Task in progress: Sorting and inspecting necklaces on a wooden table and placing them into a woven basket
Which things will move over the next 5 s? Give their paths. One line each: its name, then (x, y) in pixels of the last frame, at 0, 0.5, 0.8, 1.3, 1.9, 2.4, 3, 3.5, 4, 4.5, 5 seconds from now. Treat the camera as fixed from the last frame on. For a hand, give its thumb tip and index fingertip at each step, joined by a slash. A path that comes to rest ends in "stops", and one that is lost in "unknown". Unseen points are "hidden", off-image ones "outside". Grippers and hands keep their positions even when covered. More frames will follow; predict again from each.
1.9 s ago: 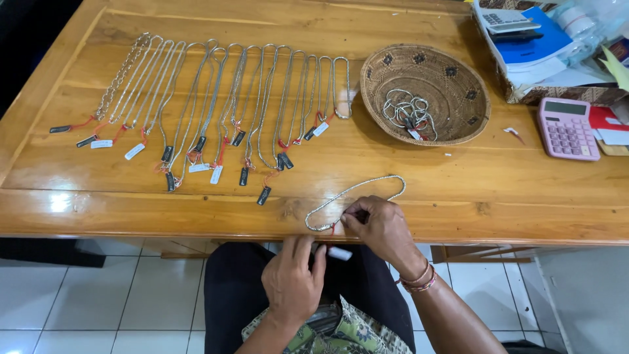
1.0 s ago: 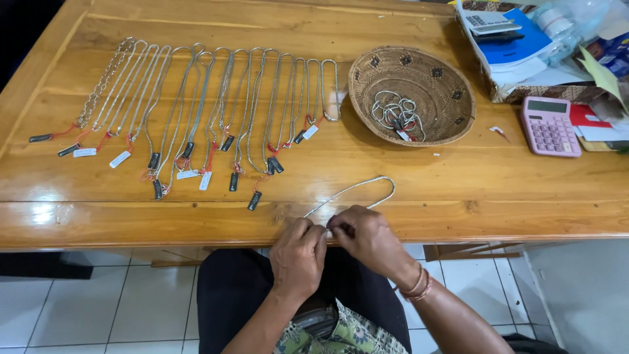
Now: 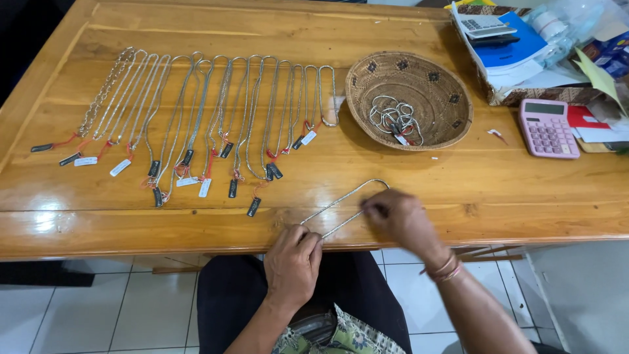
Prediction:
silver chain necklace with tags: (344, 208) (343, 208) (335, 213) (339, 213) (362, 201) (356, 202) (343, 203) (338, 208) (342, 204) (344, 203) (349, 207)
left hand: (320, 239)/(319, 240) (326, 246)/(315, 219) (332, 249)/(315, 218) (333, 246)/(313, 218) (350, 204)/(345, 195) (336, 198)/(335, 194) (338, 192)/(335, 182) (329, 187)/(326, 189) (323, 188)/(320, 189) (322, 190)/(320, 190) (349, 239)/(339, 225)
right hand: (367, 211)/(364, 207) (326, 209)/(321, 209) (341, 195)/(335, 196) (344, 194)/(339, 195) (384, 185)/(382, 180) (380, 183)/(379, 179) (352, 182)/(350, 177) (342, 188)/(341, 184) (353, 186)/(353, 183) (377, 188)/(378, 185) (418, 220)/(413, 209)

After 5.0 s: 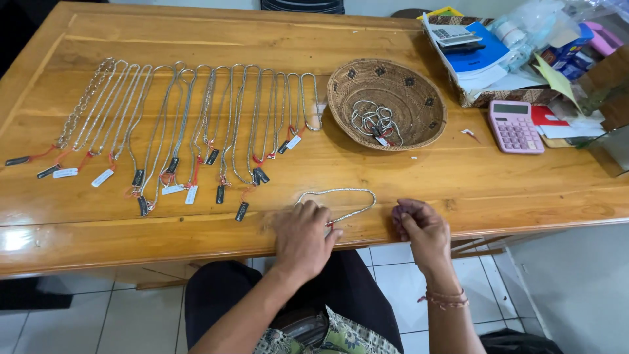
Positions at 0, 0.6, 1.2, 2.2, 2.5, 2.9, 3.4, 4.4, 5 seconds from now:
silver chain necklace with tags: (336, 205) (337, 212) (328, 197) (326, 201) (322, 201) (320, 199) (316, 198) (314, 199) (319, 199)
left hand: (338, 236)/(328, 222) (315, 200)/(322, 203) (290, 209)/(283, 208) (282, 225)/(287, 219) (287, 220)/(285, 218) (291, 216)/(287, 216) (289, 215)/(287, 216) (290, 212)/(286, 214) (292, 213)/(296, 209)
right hand: (403, 215)/(398, 205) (353, 212)/(351, 208) (369, 180)/(368, 179) (360, 209)/(357, 196) (343, 216)/(339, 204) (312, 219)/(310, 208) (310, 212)/(308, 207) (344, 197)/(345, 193) (341, 199)/(337, 196)

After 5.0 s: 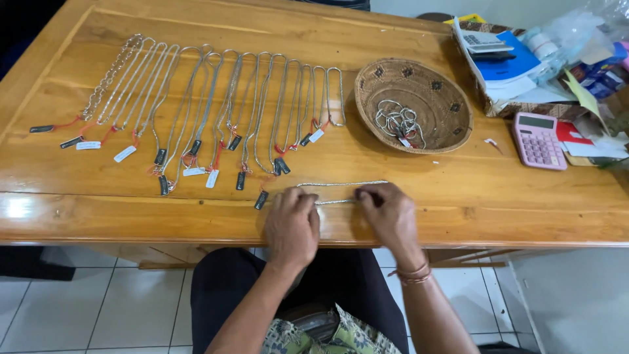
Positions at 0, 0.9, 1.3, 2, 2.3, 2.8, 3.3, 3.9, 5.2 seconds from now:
silver chain necklace with tags: (341, 194) (343, 193) (343, 194) (353, 189) (351, 190) (351, 189) (351, 191) (347, 195) (335, 200)
left hand: (313, 205)/(318, 201) (322, 213)/(325, 203) (321, 215)/(324, 207) (318, 227)/(318, 216) (312, 229)/(310, 221) (313, 227)/(308, 221) (311, 228)/(310, 218) stops
right hand: (362, 196)/(358, 192) (360, 196)/(359, 192) (374, 200)/(374, 196) (303, 199)/(298, 196) (302, 208)/(300, 211) (299, 214)/(300, 214) (301, 205)/(301, 206) (288, 193)/(283, 198) (299, 181)/(293, 184)

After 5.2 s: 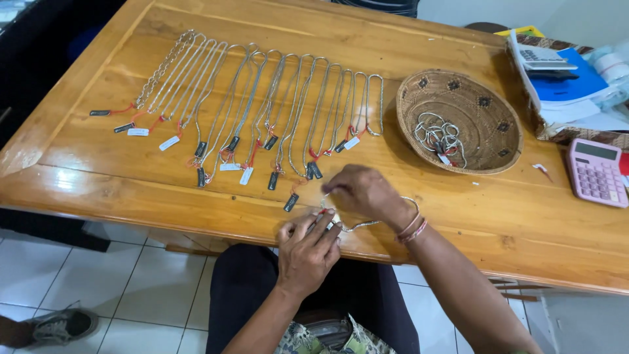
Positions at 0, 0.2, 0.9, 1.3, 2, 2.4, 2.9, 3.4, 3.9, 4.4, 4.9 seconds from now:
silver chain necklace with tags: (366, 212) (362, 211) (345, 204) (346, 207) (347, 209) (352, 210) (352, 212) (366, 214) (371, 216) stops
left hand: (336, 237)/(340, 225) (338, 235)/(341, 225) (314, 197)/(317, 200) (320, 203)/(316, 204) (322, 201)/(316, 202) (335, 197)/(330, 195) (324, 193)/(326, 198) (327, 207)/(320, 207) (344, 204)/(340, 205) (342, 206)/(335, 208) (352, 204)/(352, 198)
right hand: (331, 189)/(324, 190) (345, 184)/(335, 181) (357, 183)/(356, 178) (359, 187)/(357, 183) (340, 197)/(338, 192) (340, 196)/(340, 191) (340, 201)/(341, 196) (403, 192)/(400, 188) (401, 194)/(400, 191) (414, 199)/(415, 196) (393, 198)/(392, 194)

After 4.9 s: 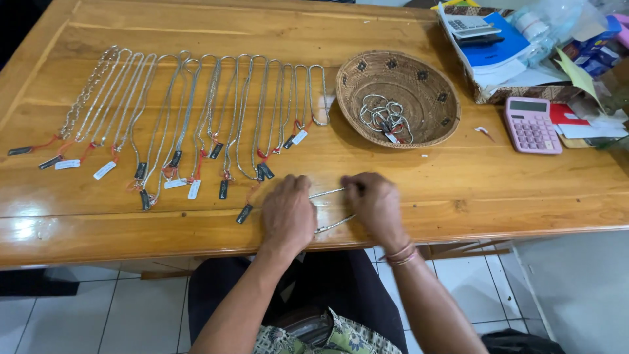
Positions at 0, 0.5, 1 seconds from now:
left hand: (307, 198)/(307, 192) (316, 196)/(311, 196) (323, 196)/(320, 196)
right hand: (348, 184)/(346, 181) (337, 190)/(336, 186) (335, 195)/(336, 191)

